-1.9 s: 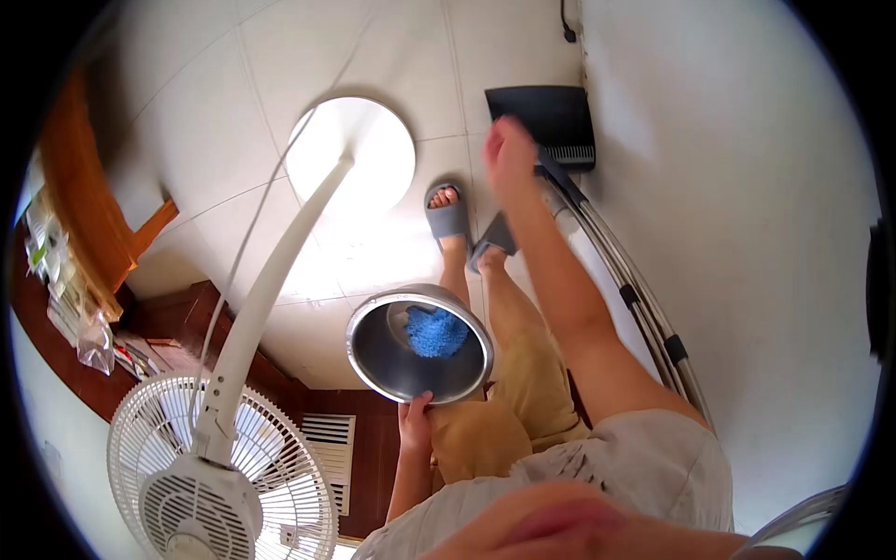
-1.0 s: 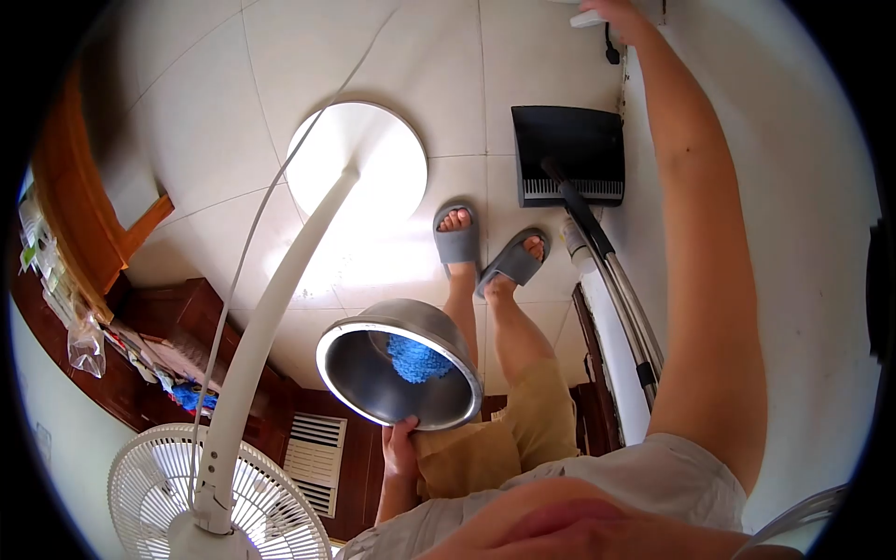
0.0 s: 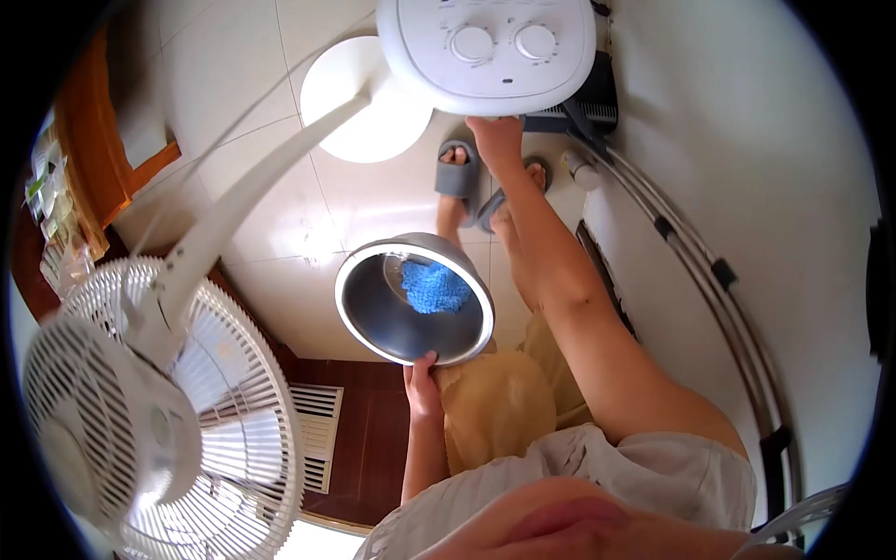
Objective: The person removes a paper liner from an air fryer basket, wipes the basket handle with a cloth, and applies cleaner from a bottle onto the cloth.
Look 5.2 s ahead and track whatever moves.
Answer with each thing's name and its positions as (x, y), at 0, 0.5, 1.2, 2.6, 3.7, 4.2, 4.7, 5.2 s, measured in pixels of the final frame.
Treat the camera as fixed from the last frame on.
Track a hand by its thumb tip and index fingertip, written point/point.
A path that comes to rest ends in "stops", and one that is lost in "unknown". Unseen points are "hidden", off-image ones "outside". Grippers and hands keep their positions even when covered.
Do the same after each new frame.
stainless steel bowl: (414, 300) (420, 322) (411, 322) (472, 236) (487, 234) (516, 217) (509, 247) (509, 247)
blue cloth: (434, 287) (435, 307) (424, 309) (473, 232) (487, 225) (515, 208) (510, 232) (510, 232)
white air fryer body: (490, 49) (485, 212) (508, 223) (516, 180) hidden (490, 97) stops
black air fryer basket with white handle: hidden hidden hidden hidden (512, 153) (512, 153) (507, 146) (483, 116)
tan paper liner: (497, 406) (476, 414) (476, 410) (447, 303) (440, 294) (404, 273) (437, 246) (445, 192)
left hand: (427, 355)/(424, 337) (431, 371)/(426, 353) (428, 364)/(423, 349) (450, 257)/(452, 251) (465, 263)/(446, 241) (406, 246)/(412, 227) (443, 208)/(436, 192) (468, 157)/(458, 129)
right hand: (467, 115)/(473, 120) (491, 240)/(495, 229) (527, 260)/(533, 254) (512, 196)/(515, 181) (518, 225)/(518, 220) (546, 209)/(554, 197) (493, 177)/(502, 166) (496, 140)/(499, 114)

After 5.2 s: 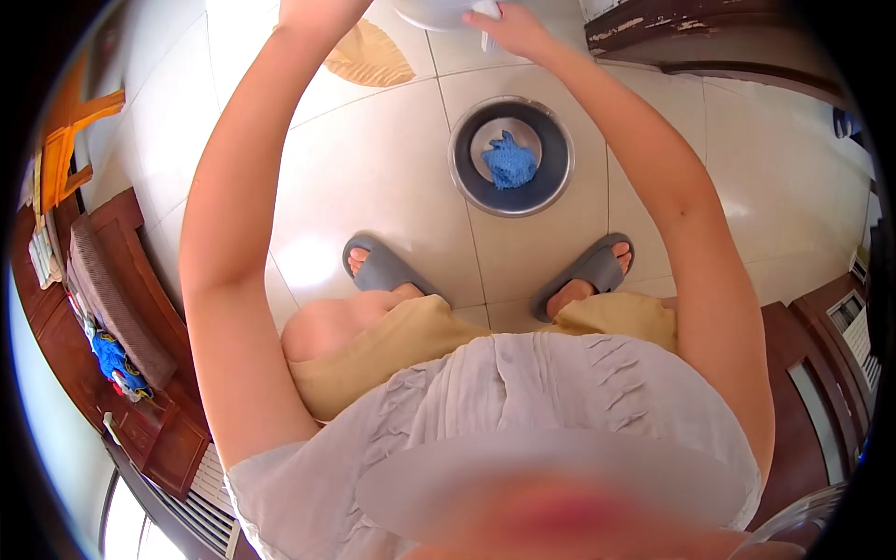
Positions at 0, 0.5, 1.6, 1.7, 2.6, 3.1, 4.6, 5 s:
black air fryer basket with white handle: (451, 11) (479, 15) (526, 77) (492, 94) (471, 105) (550, 113) (124, 204) (153, 241)
tan paper liner: (367, 55) (358, 32) (266, 78) (233, 131) outside outside (100, 330) (101, 331)
left hand: outside outside (228, 61)/(204, 29) (198, 106)/(183, 81) outside outside (104, 351)/(109, 343) (103, 325)/(114, 307)
right hand: (468, 23)/outside (517, 58)/(523, 60) (642, 114)/(635, 115) (621, 125)/(610, 119) (616, 132)/(619, 133) (656, 156)/(643, 142) (131, 186)/(166, 158) (176, 236)/(221, 215)

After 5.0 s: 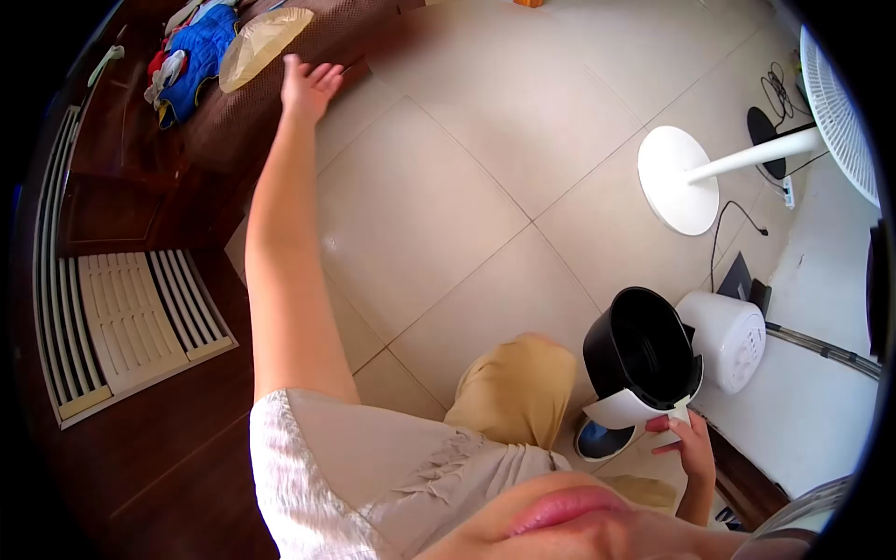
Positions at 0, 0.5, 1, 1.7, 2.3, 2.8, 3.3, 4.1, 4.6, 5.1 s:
black air fryer basket with white handle: (641, 356) (614, 314) (612, 305) (604, 316) stops
left hand: (292, 59)/(308, 67) (597, 287)/(586, 295) (679, 402)/(686, 398) (718, 381)/(741, 381) unknown
right hand: (673, 421)/(660, 414) (603, 359)/(605, 358) (588, 359)/(591, 352) (723, 357)/(728, 359) unknown

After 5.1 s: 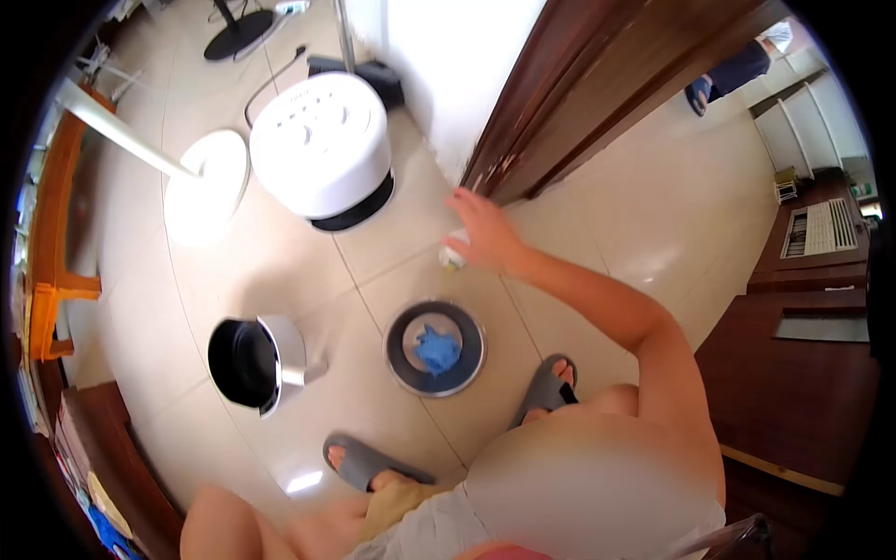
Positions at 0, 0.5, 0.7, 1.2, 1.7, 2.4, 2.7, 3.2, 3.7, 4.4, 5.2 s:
white cleaner bottle: (455, 251) (458, 251) (458, 257) (451, 258) (450, 258) (456, 250) (452, 243) (446, 230) (441, 226) (427, 220) (460, 241)
right hand: (447, 238)/(450, 198) (456, 234)/(458, 189) (457, 237)/(459, 195) (444, 239)/(445, 196) (438, 240)/(439, 197) (457, 264)/(461, 226) (459, 270)/(460, 219) (463, 250)/(476, 210) (466, 244)/(478, 220) (458, 254)/(466, 198) (451, 273)/(457, 217)

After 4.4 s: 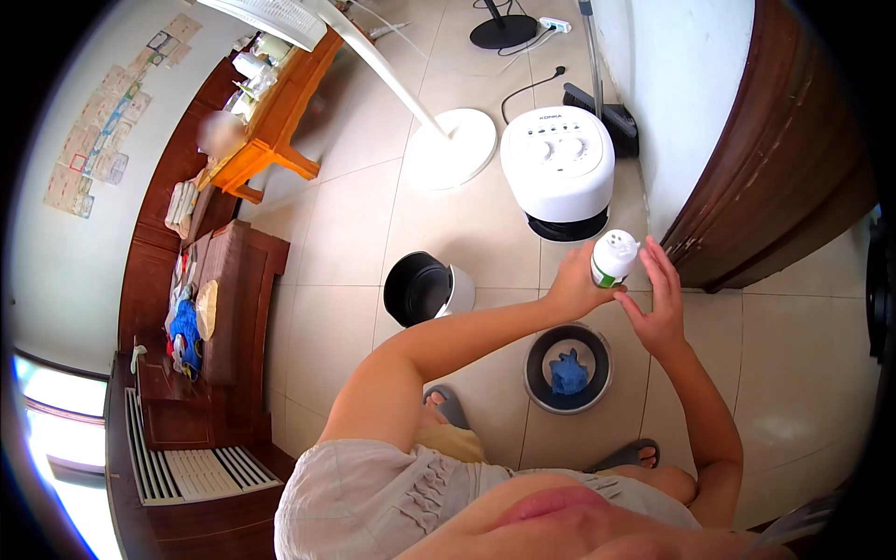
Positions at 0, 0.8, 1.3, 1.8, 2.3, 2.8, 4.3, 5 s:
white cleaner bottle: (612, 259) (628, 288) (624, 285) (621, 309) (618, 307) (635, 329) (628, 329) (622, 333)
left hand: (622, 289)/(608, 252) (612, 315)/(616, 265) (542, 287)/(548, 252) (414, 316)/(402, 301) (504, 354)/(510, 345) (568, 377)/(583, 376) (581, 374)/(586, 371) (587, 348)/(579, 367)
right hand: (620, 295)/(641, 253) (609, 308)/(634, 268) (608, 304)/(633, 267) (609, 324)/(627, 298) (606, 326)/(628, 287) (625, 347)/(645, 311) (616, 345)/(635, 311) (611, 350)/(629, 314)

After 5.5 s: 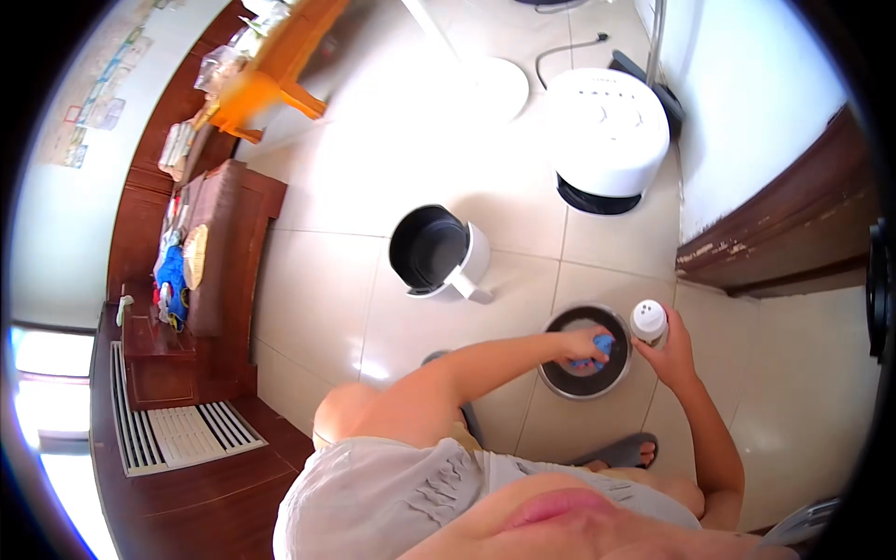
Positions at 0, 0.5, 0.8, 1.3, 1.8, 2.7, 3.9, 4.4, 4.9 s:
white cleaner bottle: (648, 322) (649, 316) (651, 317) (661, 319) (626, 376) (614, 388) (626, 393) (635, 389) (640, 389)
left hand: (604, 362)/(613, 341) (620, 348)/(605, 358) (617, 353)/(611, 345) (606, 355)/(610, 343) (604, 353)/(616, 341) (605, 346)/(603, 338) (608, 325)/(617, 339) stops
right hand: (639, 342)/(660, 308) (638, 334)/(662, 298) (638, 337)/(661, 300) (650, 338)/(675, 296) (624, 399)/(630, 344) (606, 403)/(616, 355) (613, 364)/(611, 364) (622, 348)/(617, 362) (631, 343)/(622, 362)

